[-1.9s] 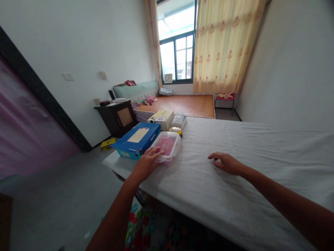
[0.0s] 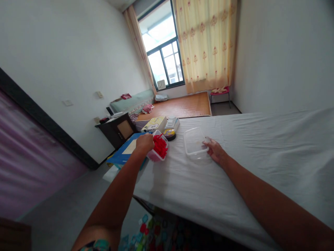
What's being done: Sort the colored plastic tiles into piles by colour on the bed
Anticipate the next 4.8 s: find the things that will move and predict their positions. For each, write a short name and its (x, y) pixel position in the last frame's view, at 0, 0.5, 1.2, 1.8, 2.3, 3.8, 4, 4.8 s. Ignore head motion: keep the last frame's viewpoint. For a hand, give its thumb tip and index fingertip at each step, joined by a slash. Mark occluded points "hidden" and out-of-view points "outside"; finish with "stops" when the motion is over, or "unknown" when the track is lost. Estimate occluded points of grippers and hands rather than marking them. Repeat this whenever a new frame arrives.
clear plastic container: (158, 148) (161, 140) (152, 131) (211, 147) (213, 146) (189, 123) stops
clear plastic lid: (196, 142) (196, 143) (198, 135) (218, 125) (210, 137) (190, 117) stops
bunch of red tiles: (160, 146) (169, 148) (171, 155) stops
blue shoebox lid: (128, 149) (128, 149) (128, 149) (128, 149) (128, 149) (128, 149) (128, 149) (136, 138)
left hand: (152, 142)/(152, 141) (170, 141)/(168, 140) (156, 133)/(157, 133) (198, 143)/(199, 140) (199, 139)/(199, 140) (190, 142)/(192, 133) (182, 138)/(183, 129) (126, 144)/(130, 138)
right hand: (203, 143)/(204, 138) (203, 143)/(204, 138) (203, 141)/(207, 132) (231, 132)/(232, 129) (220, 139)/(225, 134) unknown

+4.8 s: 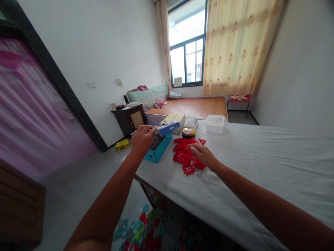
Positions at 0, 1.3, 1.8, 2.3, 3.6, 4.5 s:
blue shoebox lid: (163, 129) (234, 142) (234, 143) (238, 142) (235, 147) (275, 135)
teal shoebox: (158, 146) (157, 140) (166, 137) (176, 134) (175, 122) (237, 155)
bunch of grey tiles: (156, 142) (158, 138) (170, 140) (183, 141) (173, 148) (173, 148)
left hand: (155, 134)/(157, 128) (147, 130)/(147, 129) unknown
right hand: (191, 148)/(188, 148) (250, 154)/(250, 152) (254, 153)/(252, 150) (256, 153)/(255, 149) (253, 155)/(252, 150) (287, 150)/(282, 151)

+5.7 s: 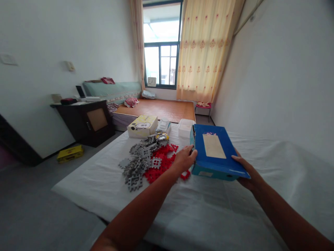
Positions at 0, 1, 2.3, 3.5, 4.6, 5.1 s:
blue shoebox lid: (215, 149) hidden (203, 128) stops
teal shoebox: (213, 162) hidden (202, 137) stops
round black tin: (163, 140) (163, 140) (178, 140) (154, 147) (151, 146) (141, 154)
yellow patterned tin lid: (162, 137) (162, 137) (178, 135) (165, 142) (178, 149) (179, 147)
bunch of white tiles: hidden hidden hidden (159, 146) (162, 151) (148, 154)
left hand: (196, 151)/(197, 148) (135, 138)/(136, 136) (148, 147)/(151, 144) (151, 139)/(153, 138) (157, 147)/(153, 136) (146, 166)/(149, 147)

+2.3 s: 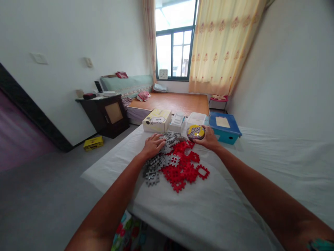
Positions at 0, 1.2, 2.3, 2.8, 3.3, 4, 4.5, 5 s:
round black tin: (196, 136) (172, 143) (167, 141) (157, 149) (185, 143) (223, 131) (235, 136) (244, 139)
yellow patterned tin lid: (196, 130) (183, 138) (195, 146) (197, 144) (194, 141) (232, 131) (240, 133) (246, 134)
bunch of white tiles: hidden (176, 141) (177, 146) (167, 152) stops
left hand: (164, 142)/(166, 139) (169, 134)/(170, 133) (174, 142)/(169, 131) (164, 161)/(165, 142) (189, 139)/(184, 132) (192, 136)/(190, 129) (145, 132)/(147, 132) (140, 134)/(141, 134)
right hand: (193, 141)/(199, 127) (179, 137)/(174, 135) (195, 143)/(192, 141) (197, 143)/(194, 139) (195, 153)/(194, 132) (226, 138)/(234, 123) unknown

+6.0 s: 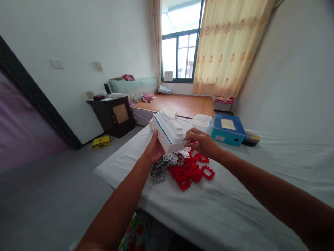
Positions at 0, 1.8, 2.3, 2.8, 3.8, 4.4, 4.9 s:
small white box: (168, 138) hidden (157, 127) (159, 125) (167, 126) (170, 134) (191, 136)
white box lid: (172, 127) (212, 143) (212, 143) (212, 144) (203, 150) (183, 133) (197, 130)
right hand: (186, 144)/(187, 143) (217, 148)/(217, 147) (218, 148)/(217, 147) (217, 149)/(216, 147) (208, 147)/(205, 149) (191, 140)/(190, 130) (200, 146)/(203, 131)

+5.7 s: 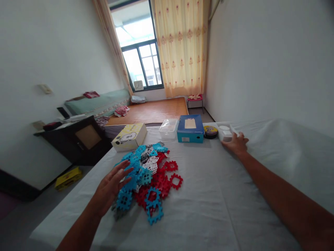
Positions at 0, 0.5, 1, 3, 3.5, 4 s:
small white box: (227, 136) (217, 132) stops
white box lid: (226, 130) (217, 127) stops
yellow Mickey Mouse box lid: (129, 135) (129, 135) (129, 135) (123, 139) (144, 126) (182, 142)
white cardboard box: (130, 143) (130, 143) (130, 143) (128, 147) (124, 145) (116, 136)
left hand: (124, 170)/(128, 162) (110, 178)/(116, 170) (104, 187)/(111, 180) (113, 143)/(115, 147) (111, 147)/(116, 149) (114, 152)/(104, 139)
right hand: (222, 141)/(232, 134) (212, 137)/(221, 130) (188, 137)/(182, 130) (135, 133)/(138, 134) (161, 127)/(158, 130) (199, 147)/(191, 145)

